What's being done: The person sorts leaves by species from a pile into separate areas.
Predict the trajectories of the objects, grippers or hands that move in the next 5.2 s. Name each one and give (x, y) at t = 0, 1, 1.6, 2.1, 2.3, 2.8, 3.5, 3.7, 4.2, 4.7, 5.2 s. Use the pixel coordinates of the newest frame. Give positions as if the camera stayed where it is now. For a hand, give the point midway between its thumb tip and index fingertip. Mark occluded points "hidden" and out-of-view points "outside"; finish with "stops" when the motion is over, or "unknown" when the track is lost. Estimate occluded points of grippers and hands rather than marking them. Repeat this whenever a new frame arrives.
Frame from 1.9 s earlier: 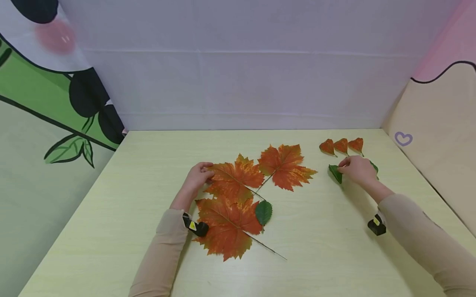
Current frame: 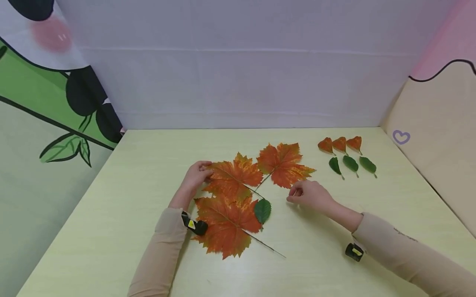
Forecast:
round green leaf: (263, 210) (265, 210) (271, 206) (282, 198) (285, 194) (296, 181) (317, 165) (319, 165) (322, 166) stops
right hand: (283, 198) (263, 208) (265, 205) (276, 196) (280, 191) (292, 176) (315, 164) (317, 164) (320, 163) (304, 158) (292, 154)

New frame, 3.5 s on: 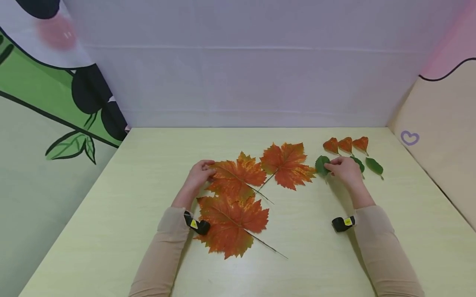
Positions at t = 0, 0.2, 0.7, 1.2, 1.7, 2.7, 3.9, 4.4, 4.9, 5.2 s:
orange-yellow maple leaf: (238, 177) (238, 177) (238, 177) (238, 177) (238, 177) (232, 174) (215, 162) (195, 153) (185, 153) (178, 152)
left hand: (209, 165) (209, 165) (209, 165) (209, 165) (210, 166) (203, 162) (190, 149) (174, 137) (165, 135) (159, 134)
right hand: (319, 164) (321, 165) (324, 163) (309, 159) (296, 154) (291, 152) stops

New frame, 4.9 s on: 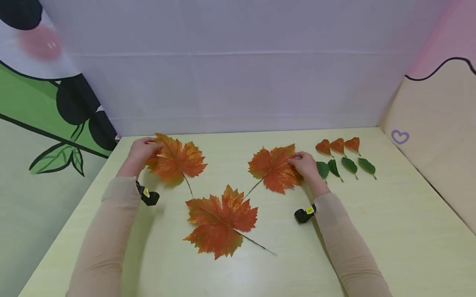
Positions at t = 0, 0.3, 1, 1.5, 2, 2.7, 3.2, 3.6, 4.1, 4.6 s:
orange-yellow maple leaf: (177, 160) (170, 160) (163, 157) stops
left hand: (156, 143) (149, 141) (142, 139) (139, 140) (136, 138) (145, 146) (161, 162) (176, 193) (184, 226) (194, 217)

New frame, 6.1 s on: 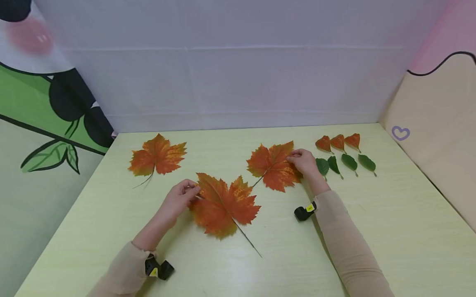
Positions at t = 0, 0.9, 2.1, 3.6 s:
large orange maple leaf: (224, 205) (206, 181) (206, 153) hidden
left hand: (193, 189) (183, 159) (188, 132) unknown

